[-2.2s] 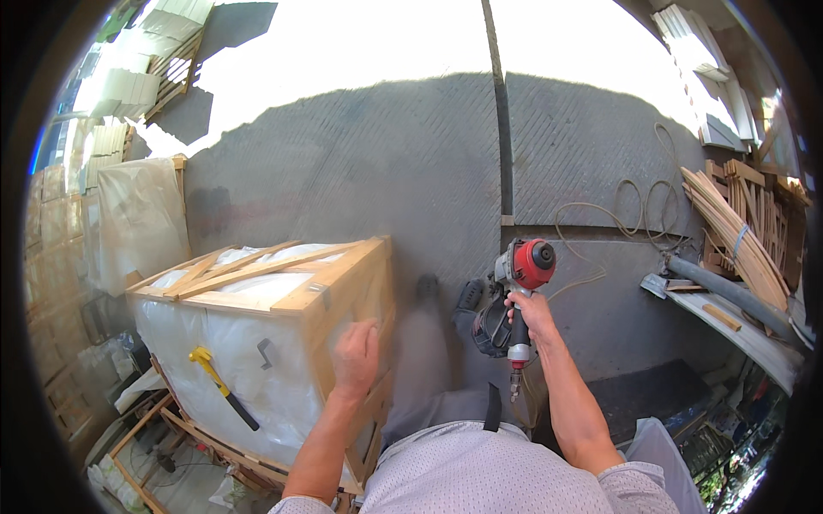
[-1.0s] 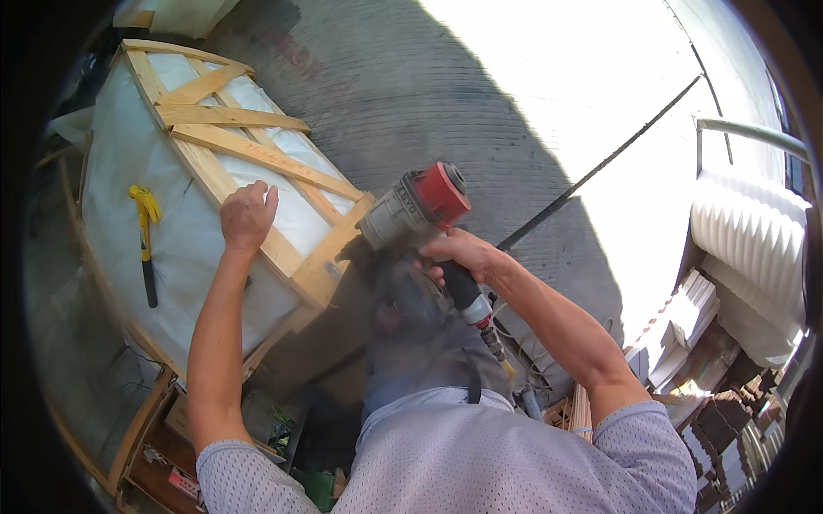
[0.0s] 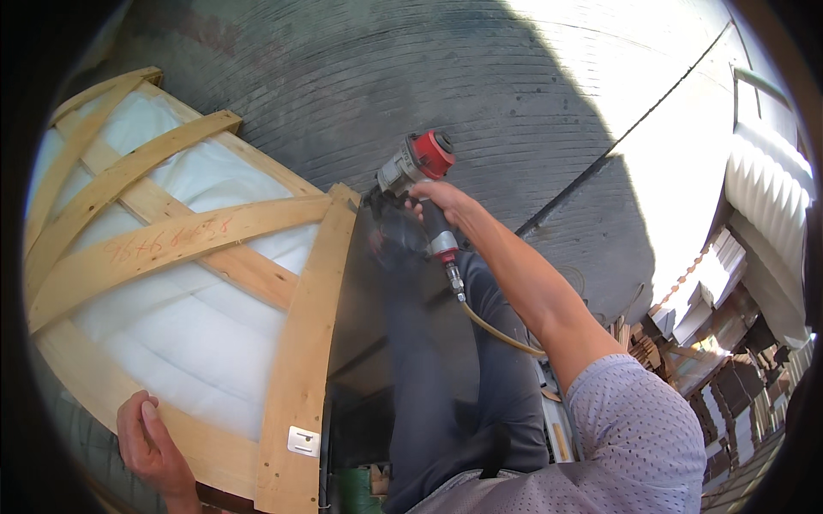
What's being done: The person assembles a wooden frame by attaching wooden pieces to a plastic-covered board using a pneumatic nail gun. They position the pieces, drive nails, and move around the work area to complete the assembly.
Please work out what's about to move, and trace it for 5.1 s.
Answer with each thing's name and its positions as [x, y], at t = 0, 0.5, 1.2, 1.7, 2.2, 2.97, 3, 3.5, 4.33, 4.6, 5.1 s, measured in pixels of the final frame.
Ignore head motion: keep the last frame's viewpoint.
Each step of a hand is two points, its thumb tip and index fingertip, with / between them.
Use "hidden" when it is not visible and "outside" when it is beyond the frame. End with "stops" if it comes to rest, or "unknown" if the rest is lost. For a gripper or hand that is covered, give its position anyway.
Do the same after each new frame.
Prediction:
red and grey pneumatic nail gun: [414, 186] [455, 171] [593, 322] [591, 338] [549, 404] [468, 420] [466, 423] [428, 444] [337, 473] [324, 475] [310, 475]
metal corner bracket: hidden hidden hidden hidden hidden hidden hidden [202, 487] [252, 459] [247, 457] [243, 448]
left hand: [143, 408]/[142, 396] [146, 400]/[143, 391] [119, 424]/[118, 404] [230, 441]/[200, 431] [216, 455]/[207, 443] [202, 448]/[193, 445] [202, 452]/[193, 449] [203, 464]/[207, 462] [247, 442]/[238, 434] [237, 437]/[225, 432] [233, 431]/[229, 421]
right hand: [412, 192]/[413, 193] [447, 177]/[446, 179] [593, 331]/[596, 333] [580, 363]/[585, 355] [532, 422]/[536, 413] [458, 431]/[462, 426] [455, 434]/[459, 430] [419, 452]/[424, 450] [330, 474]/[334, 471] [315, 480]/[316, 475] [302, 480]/[302, 477]

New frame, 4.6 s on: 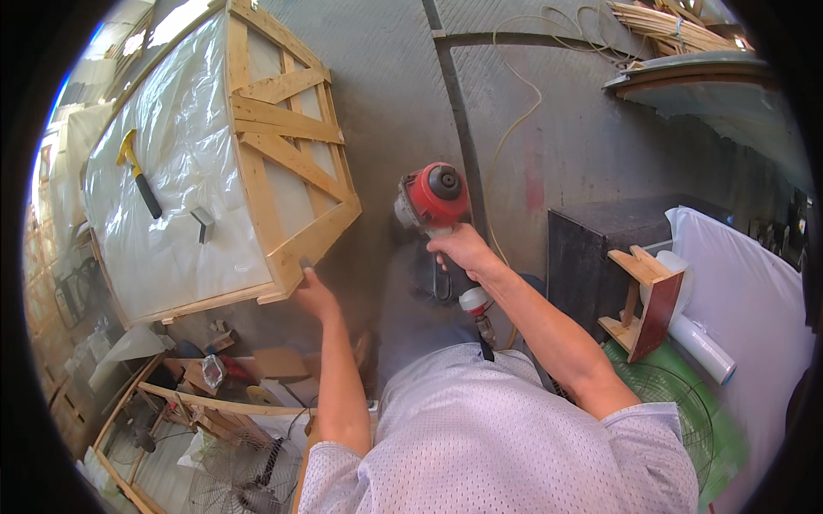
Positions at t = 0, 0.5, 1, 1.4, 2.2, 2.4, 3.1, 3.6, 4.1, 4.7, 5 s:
red and grey pneumatic nail gun: [435, 221] [417, 245] [403, 246] [395, 244] [378, 248] [376, 249] [429, 229] [427, 230] [428, 224] [427, 226] [443, 204]
metal corner bracket: hidden hidden hidden hidden hidden hidden hidden hidden [217, 261] [226, 248] [228, 239]
left hand: [307, 271]/[292, 274] [304, 271]/[306, 277] [302, 270]/[305, 274] [302, 272]/[303, 275] [306, 285]/[310, 285] [295, 313]/[298, 311] [216, 247]/[214, 261] [213, 227]/[212, 252] [230, 252]/[206, 255] [231, 258]/[233, 264] [232, 247]/[234, 253]
right hand: [430, 247]/[430, 241] [411, 268]/[411, 265] [402, 273]/[395, 267] [400, 271]/[388, 264] [387, 274]/[377, 268] [384, 272]/[373, 265] [430, 245]/[426, 243] [425, 246]/[422, 247] [428, 240]/[425, 241] [423, 235]/[422, 234] [440, 216]/[438, 215]

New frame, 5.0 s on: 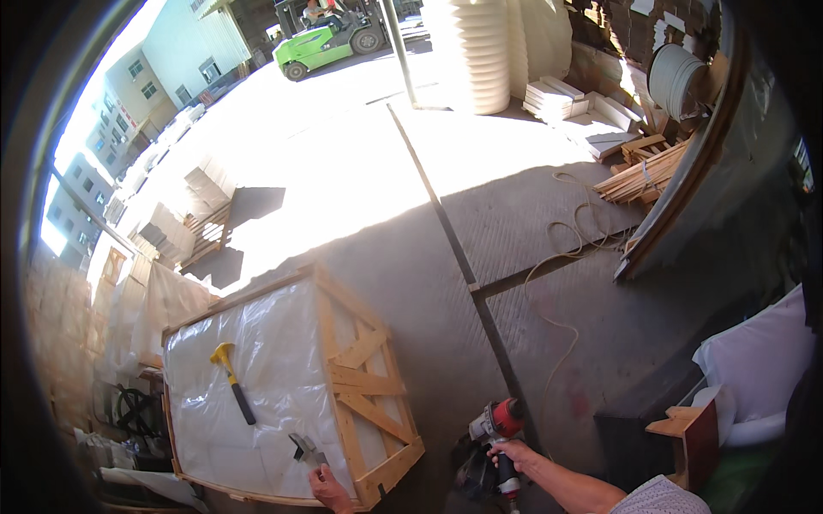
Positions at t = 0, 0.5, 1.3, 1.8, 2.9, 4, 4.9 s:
red and grey pneumatic nail gun: [494, 441] [519, 436] [484, 436] [471, 437] [460, 442] [556, 367] [556, 367]
metal corner bracket: [318, 460] [443, 479] [424, 463] [419, 459] [418, 461] hidden hidden
left hand: [321, 467]/[321, 471] [443, 483]/[434, 485] [427, 464]/[421, 470] [421, 461]/[416, 465] [420, 470]/[421, 467] [438, 505]/[438, 505] [447, 483]/[446, 480]
right hand: [492, 451]/[490, 450] [510, 446]/[507, 448] [479, 438]/[478, 441] [469, 437]/[466, 441] [458, 441]/[456, 443] [537, 418]/[542, 416] [557, 454]/[557, 457]

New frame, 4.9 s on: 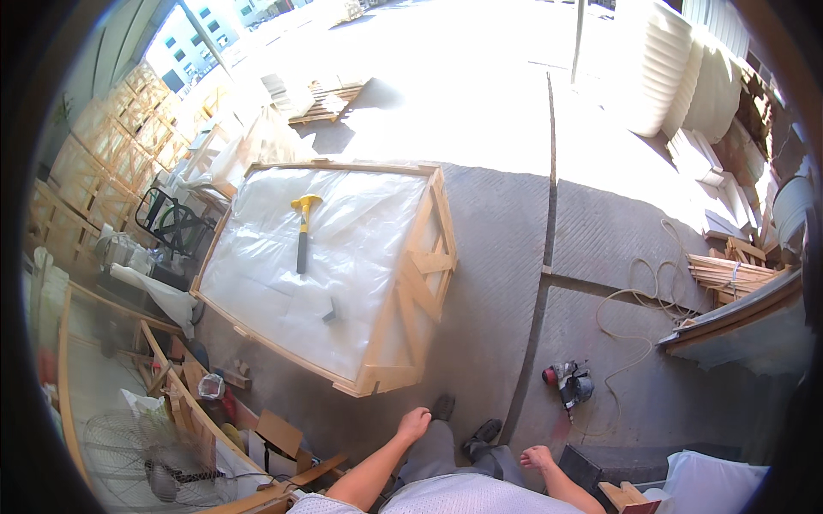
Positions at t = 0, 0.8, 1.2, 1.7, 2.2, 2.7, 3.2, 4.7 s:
yellow claw hammer: [305, 229] [305, 229] [305, 229] [305, 229] [305, 229] [305, 229] [305, 229] [323, 248]
left hand: [429, 414]/[428, 412] [435, 346]/[437, 341] [435, 304]/[437, 302] [442, 230]/[445, 231] [403, 169]/[394, 169] [396, 178]/[386, 183] [380, 157]/[373, 163] [333, 237]/[342, 244]
right hand: [523, 451]/[521, 454] [541, 407]/[540, 410] [553, 382]/[554, 385] [571, 257]/[570, 261] [563, 235]/[562, 240] [543, 161]/[546, 165] [457, 111]/[459, 117] [346, 122]/[350, 125]

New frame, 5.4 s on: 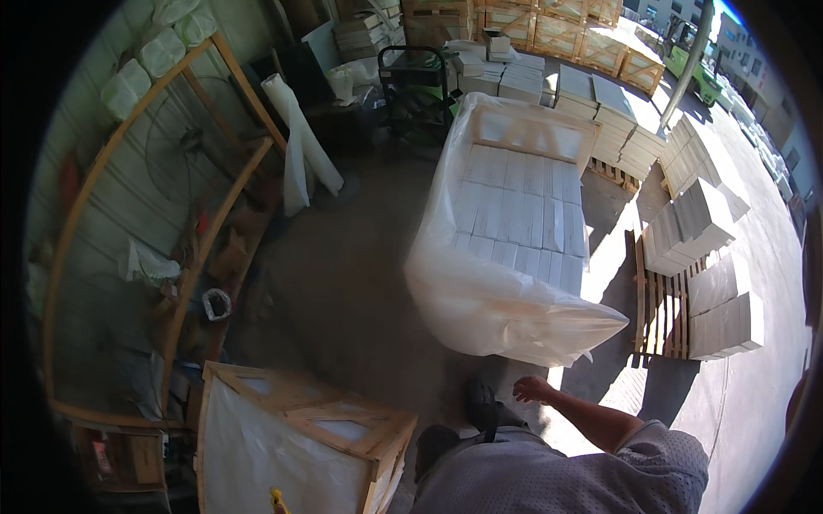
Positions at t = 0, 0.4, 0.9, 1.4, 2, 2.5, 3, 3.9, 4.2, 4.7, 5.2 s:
yellow claw hammer: [278, 501] [281, 392] [313, 253] [321, 182] [372, 114] [412, 52] [428, 37] [415, 43] [281, 251] stops
black strapping cart with green strap roll and tools: [415, 93] [415, 93] [415, 93] [415, 93] [415, 93] [415, 93] [415, 93] [415, 93] [417, 92] [415, 91] [405, 113]
left hand: [291, 503]/[273, 495] [275, 402]/[270, 412] [300, 247]/[298, 254] [298, 165]/[300, 171] [332, 127]/[335, 132] [350, 100]/[352, 103] [359, 93]/[361, 96] [367, 84]/[368, 86] [386, 55]/[387, 57] [389, 56]/[386, 63] [366, 78]/[361, 84]
right hand: [514, 391]/[511, 391] [402, 360]/[395, 355] [333, 297]/[336, 284] [342, 217]/[350, 219] [370, 135]/[377, 141] [409, 71]/[414, 75] [439, 48]/[441, 52] [428, 49]/[429, 49] [417, 53]/[421, 58] [411, 55]/[419, 62] [398, 81]/[407, 85]

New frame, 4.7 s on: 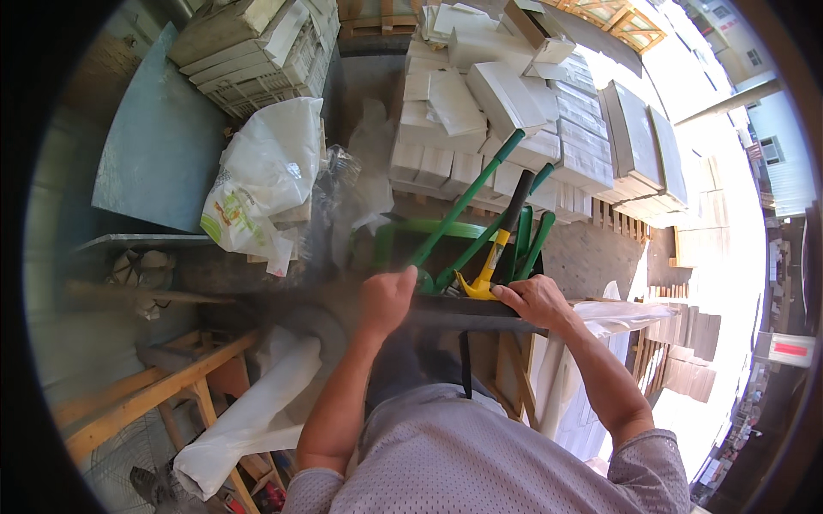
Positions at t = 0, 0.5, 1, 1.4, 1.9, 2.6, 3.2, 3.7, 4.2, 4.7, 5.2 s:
black strapping cart with green strap roll and tools: [453, 276] [445, 339] [435, 403] [423, 417] [400, 420] [383, 459] [374, 495] [371, 499] [371, 503] [368, 512] outside
left hand: [412, 270]/[404, 291] [388, 391]/[381, 403] [386, 474]/[378, 481] [393, 498]/[380, 500] [375, 508]/[356, 502] outside outside outside outside outside outside
right hand: [497, 291]/[514, 305] [495, 427]/[503, 411] [474, 489]/[483, 479] [455, 506]/[461, 500] outside outside outside outside outside outside outside

